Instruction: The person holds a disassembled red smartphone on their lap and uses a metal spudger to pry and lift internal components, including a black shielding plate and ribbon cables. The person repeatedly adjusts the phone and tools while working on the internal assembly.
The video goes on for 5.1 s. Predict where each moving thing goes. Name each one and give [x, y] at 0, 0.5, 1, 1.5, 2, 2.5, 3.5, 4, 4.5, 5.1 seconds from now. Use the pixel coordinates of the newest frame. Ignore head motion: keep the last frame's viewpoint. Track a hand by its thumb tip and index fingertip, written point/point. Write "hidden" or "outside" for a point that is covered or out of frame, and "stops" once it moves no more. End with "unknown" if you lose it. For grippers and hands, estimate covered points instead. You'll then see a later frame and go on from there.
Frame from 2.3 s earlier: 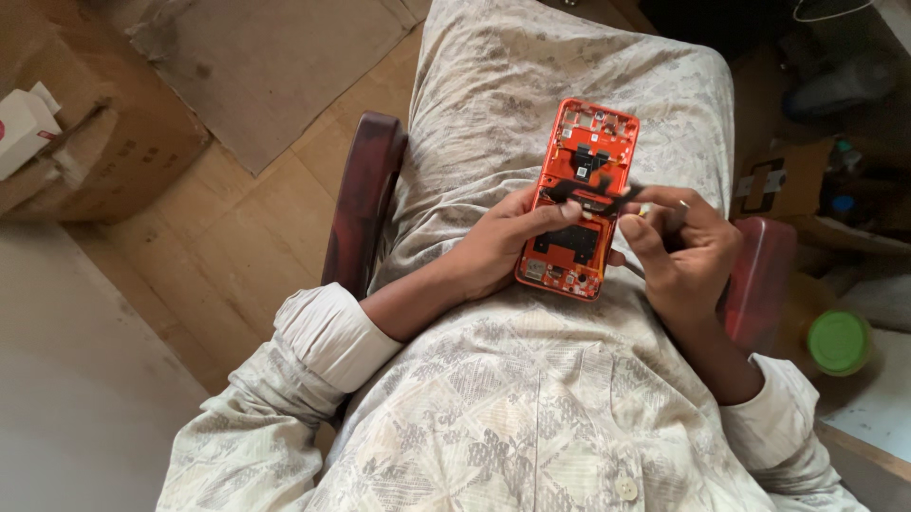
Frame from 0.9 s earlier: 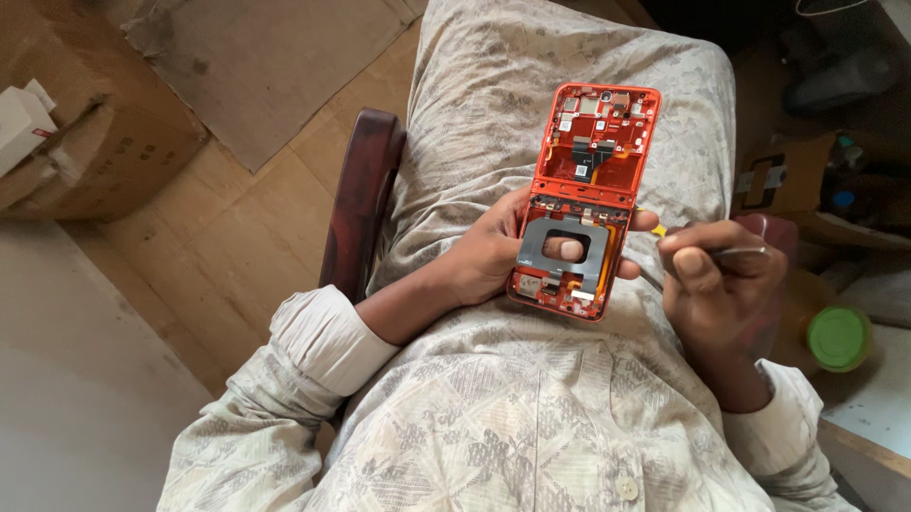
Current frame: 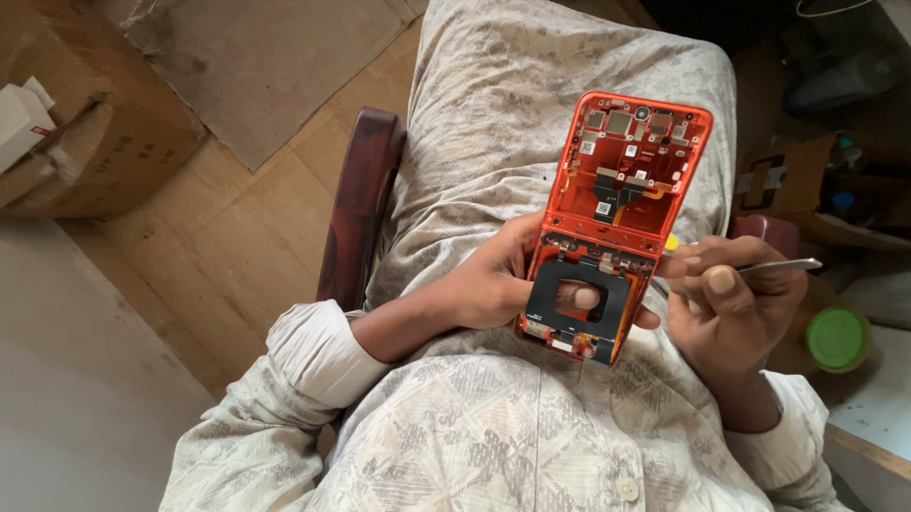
disassembled red flip smartphone: [606, 232] [630, 256] [632, 260] [633, 264] [628, 269] [626, 290] [621, 291] [590, 214] [573, 194] [582, 198]
metal spudger: [754, 267] [725, 319] [688, 383] [747, 329] [759, 335] [738, 407] [719, 392] [784, 362] [793, 324] [803, 280]
left hand: [587, 305]/[616, 246] [604, 323]/[642, 267] [600, 326]/[633, 266] [599, 325]/[640, 275] [600, 326]/[641, 282] [582, 345]/[619, 298] [571, 342]/[613, 303] [593, 275]/[622, 211] [578, 238]/[604, 178] [588, 250]/[622, 180]
right hand: [723, 275]/[697, 274] [680, 280]/[714, 213] [626, 308]/[647, 290] [683, 269]/[726, 227] [664, 271]/[694, 269] [674, 303]/[684, 325] [645, 338]/[683, 347] [716, 310]/[744, 285] outside outside/[805, 258]

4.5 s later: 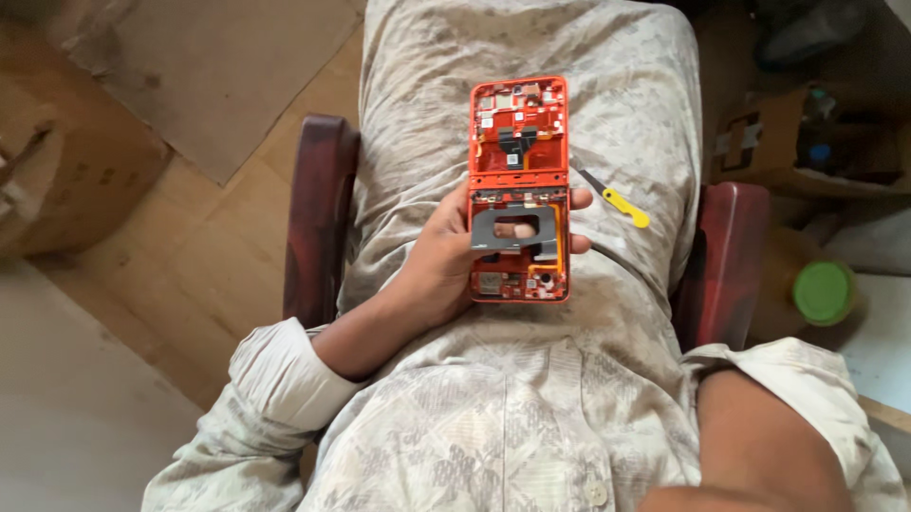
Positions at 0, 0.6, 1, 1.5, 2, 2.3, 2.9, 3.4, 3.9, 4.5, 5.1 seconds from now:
metal spudger: [752, 299] [759, 253] [736, 192] [669, 209] [611, 233] [607, 234] [597, 229] [593, 226] [590, 230] [600, 216] [603, 215]
left hand: [525, 235]/[551, 166] [535, 247]/[567, 166] [528, 232]/[562, 160] [529, 226]/[560, 164] [535, 250]/[559, 199] [541, 251]/[567, 200] [540, 250]/[562, 203] [543, 245]/[565, 193] [540, 244]/[561, 200] [541, 238]/[560, 187] [540, 241]/[558, 188]
right hand: outside [905, 252]/[760, 230] [677, 233]/[719, 158] [637, 224]/[651, 200] [601, 242]/[605, 216] [600, 234]/[604, 210] [592, 236]/[593, 204] [592, 232]/[589, 210] [594, 235]/[588, 216] [597, 224]/[591, 199] [601, 219]/[602, 194]

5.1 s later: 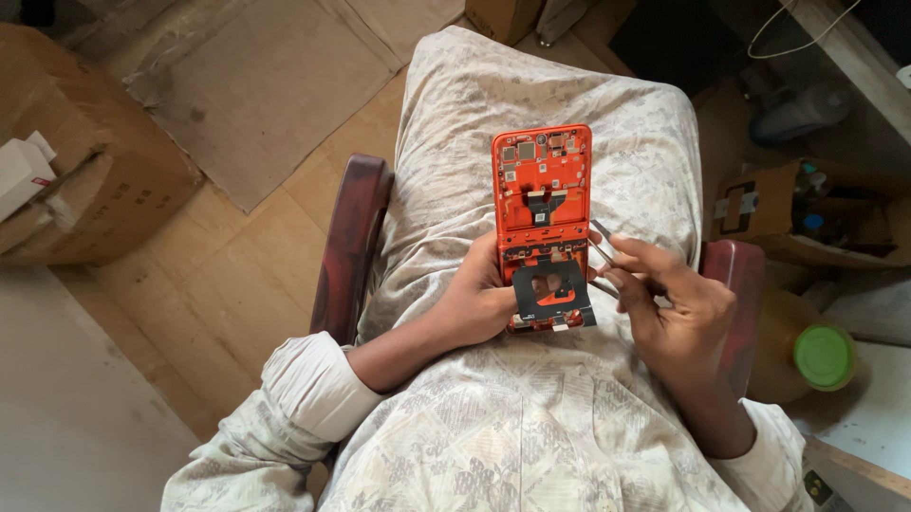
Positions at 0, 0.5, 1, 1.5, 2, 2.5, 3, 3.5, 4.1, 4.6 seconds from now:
disassembled red flip smartphone: [544, 229] [542, 230] [547, 232] [540, 227] [539, 227] [538, 224] [541, 230] [544, 230] [560, 244] [568, 251]
metal spudger: [613, 265] [613, 259] [609, 259] [624, 258] [613, 259] [647, 271] [612, 257] [612, 256] [654, 261] [637, 253]
left hand: [557, 283]/[575, 238] [556, 283]/[572, 239] [560, 286]/[578, 247] [558, 281]/[577, 231] [558, 279]/[578, 236] [556, 275]/[579, 226] [558, 284]/[575, 241] [562, 277]/[584, 233] [564, 292]/[580, 248] [567, 300]/[580, 251]
right hand: [611, 267]/[613, 246] [617, 264]/[615, 243] [612, 269]/[618, 246] [626, 265]/[635, 251] [617, 265]/[623, 263] [628, 268]/[634, 250] [624, 270]/[617, 253] [630, 271]/[618, 251] [602, 285]/[608, 231] [592, 281]/[593, 241]

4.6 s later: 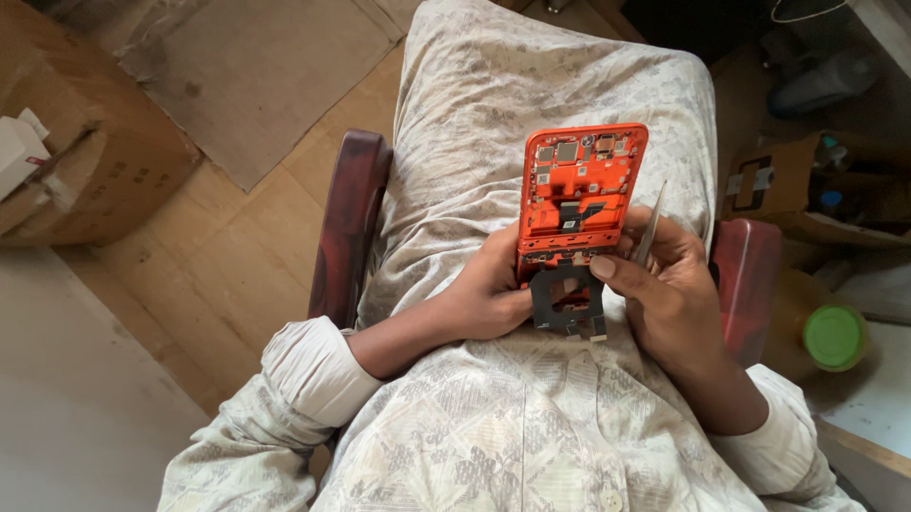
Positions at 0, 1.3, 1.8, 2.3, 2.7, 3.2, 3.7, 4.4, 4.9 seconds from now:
metal spudger: [648, 235] [641, 221] [642, 216] [643, 216] [643, 220] [641, 220] [621, 237] hidden hidden
left hand: [572, 283]/[587, 232] [562, 282]/[575, 226] [564, 279]/[579, 220] [567, 283]/[578, 223] [570, 289]/[584, 222] [571, 291]/[592, 221] [551, 282]/[584, 231] [551, 282]/[585, 234] [560, 281]/[583, 232]
right hand: [599, 263]/[601, 221] [612, 253]/[596, 224] [614, 252]/[605, 221] [616, 253]/[605, 219] [607, 259]/[602, 226] [603, 259]/[595, 218] [558, 266]/[581, 201] [556, 267]/[577, 198] [556, 265]/[573, 203]

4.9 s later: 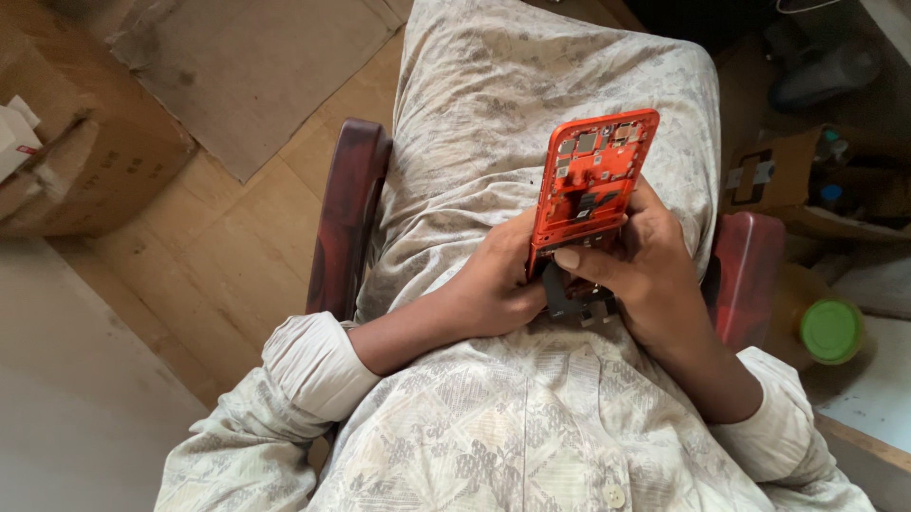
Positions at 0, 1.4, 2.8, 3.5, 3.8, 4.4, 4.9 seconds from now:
disassembled red flip smartphone: [584, 219] [569, 215] [567, 236] [568, 232] stops
metal spudger: hidden [724, 201] [802, 263] [734, 314] [709, 314] [705, 322] [688, 315]
left hand: [564, 272]/[588, 222] [572, 280]/[596, 212] [547, 301]/[606, 233] [547, 296]/[597, 237] [562, 292]/[586, 218] [561, 295]/[598, 226] [563, 294]/[601, 223]
right hand: [561, 256]/[578, 192] [704, 208]/[688, 192] [858, 263]/[784, 221] [688, 293]/[704, 275] [658, 291]/[677, 279] [662, 287]/[671, 278] [661, 286]/[666, 277]

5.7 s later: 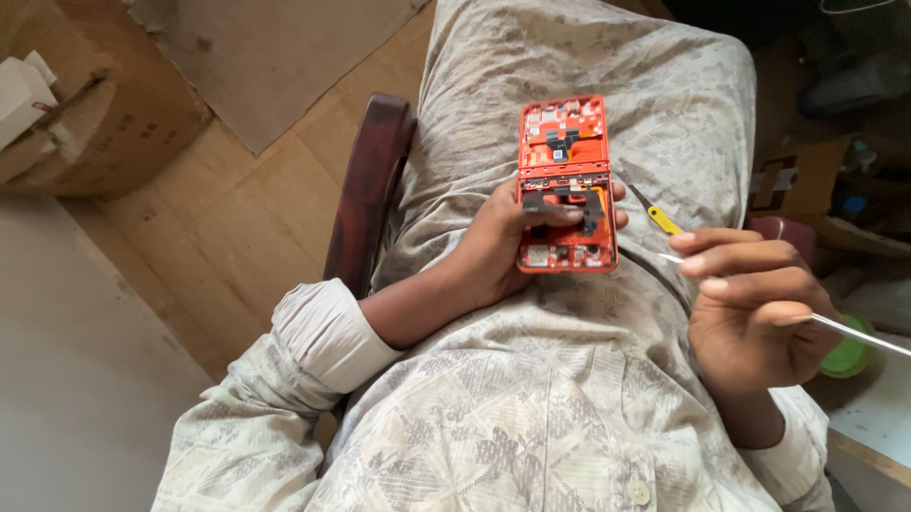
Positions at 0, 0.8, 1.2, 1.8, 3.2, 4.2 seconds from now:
disassembled red flip smartphone: [567, 182] [569, 194] [570, 196] [573, 179] [586, 180] [591, 196]
metal spudger: [804, 313] [668, 229] [673, 221] [812, 239] [755, 209] [734, 247]
left hand: [577, 217]/[601, 173] [576, 221]/[597, 195] [574, 217]/[593, 200] [582, 215]/[608, 177] [600, 253]/[633, 190] [600, 260]/[627, 218]
right hand: [795, 321]/[731, 283] [613, 232]/[621, 223] [613, 223]/[617, 224] [811, 223]/[719, 252] [818, 295]/[758, 191] [695, 232]/[714, 227]

